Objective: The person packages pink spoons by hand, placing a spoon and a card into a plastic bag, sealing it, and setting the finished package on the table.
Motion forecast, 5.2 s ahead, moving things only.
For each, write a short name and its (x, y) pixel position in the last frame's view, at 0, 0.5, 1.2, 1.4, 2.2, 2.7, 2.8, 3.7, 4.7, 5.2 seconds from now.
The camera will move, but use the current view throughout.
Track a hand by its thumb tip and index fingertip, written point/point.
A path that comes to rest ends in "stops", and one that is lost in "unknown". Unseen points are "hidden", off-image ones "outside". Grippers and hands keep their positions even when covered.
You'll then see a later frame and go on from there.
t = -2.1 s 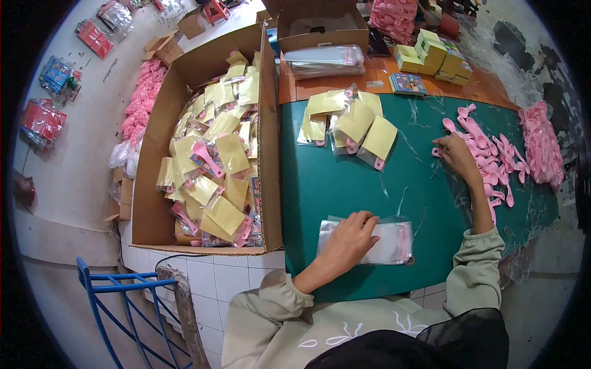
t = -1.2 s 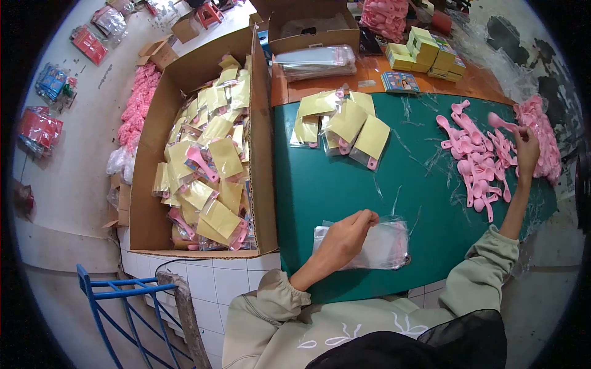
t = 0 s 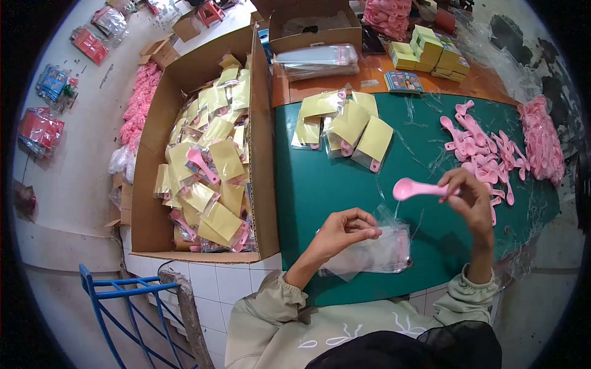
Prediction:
pink plastic spoon: (421, 189) (394, 216) (381, 210) (368, 206) (354, 212) (370, 241) (370, 243) (371, 262) (366, 253) (364, 249)
clear plastic bag: (366, 244) (366, 240) (372, 220) (370, 205) (365, 201) (381, 236) (381, 240) (371, 256) (353, 221) (354, 229)
picture card with yellow back: (404, 80) (404, 80) (404, 80) (404, 80) (403, 90) (409, 224) (402, 232) (384, 246) (352, 212) (354, 221)
left hand: (374, 232)/(374, 223) (372, 229)/(375, 214) (369, 203)/(382, 204) (359, 191)/(371, 194) (351, 191)/(364, 190) (378, 223)/(389, 219) (379, 228)/(388, 221) (349, 269)/(349, 223) (331, 262)/(324, 237) (344, 257)/(337, 228)
right hand: (452, 193)/(450, 189) (424, 203)/(420, 194) (399, 197)/(403, 181) (393, 192)/(383, 185) (416, 89)/(419, 85) (425, 223)/(428, 209) (420, 230)/(426, 217) (404, 252)/(408, 247) (346, 273)/(348, 263) (353, 287)/(353, 280)

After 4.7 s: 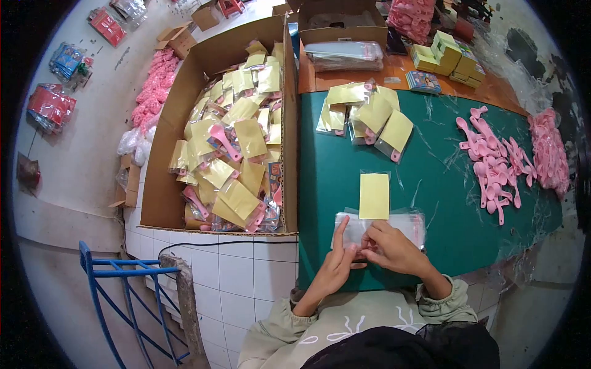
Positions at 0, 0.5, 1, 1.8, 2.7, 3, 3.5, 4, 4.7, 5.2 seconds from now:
pink plastic spoon: (388, 235) (385, 232) (384, 230) (393, 237) (388, 240) (398, 176) (389, 166) (388, 168) (373, 162) (373, 162)
clear plastic bag: (374, 205) (375, 213) (373, 215) (378, 220) (373, 221) (382, 154) (386, 143) (387, 144) (367, 139) (367, 139)
picture card with yellow back: (374, 196) (376, 203) (374, 203) (378, 213) (373, 215) (381, 150) (386, 139) (387, 142) (367, 136) (367, 136)
left hand: (351, 243)/(345, 219) (364, 240)/(358, 211) (365, 240)/(376, 229) (367, 249)/(369, 242) (367, 249)/(364, 232) (374, 185)/(369, 160) (377, 187)/(373, 166) (375, 175)/(376, 162) (364, 175)/(362, 160) (366, 176)/(363, 161)
right hand: (366, 256)/(368, 246) (372, 269)/(374, 262) (510, 151)/(509, 144) (400, 245)/(399, 236) (392, 234)/(393, 223) (431, 168)/(430, 154) (469, 137)/(470, 129) (490, 126)/(492, 120) (491, 136)/(487, 136) (473, 154)/(473, 144)

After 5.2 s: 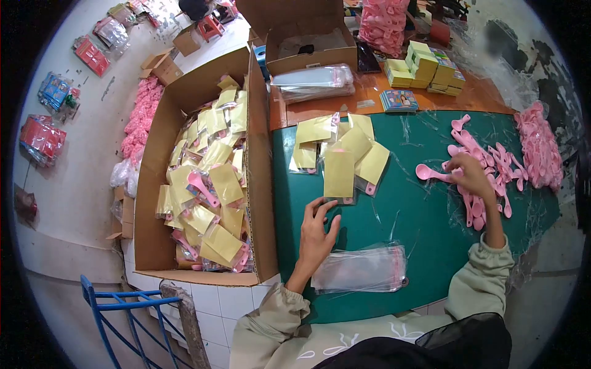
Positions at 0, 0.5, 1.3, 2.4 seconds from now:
pink plastic spoon: (435, 174) (439, 167) (494, 142) (405, 235)
left hand: (338, 217)/(335, 202) (338, 218)/(334, 203) (376, 264)/(377, 249) (366, 248)/(368, 240)
right hand: (455, 173)/(455, 163) (448, 175)/(448, 168) (489, 142)/(486, 147) (425, 227)/(427, 216)

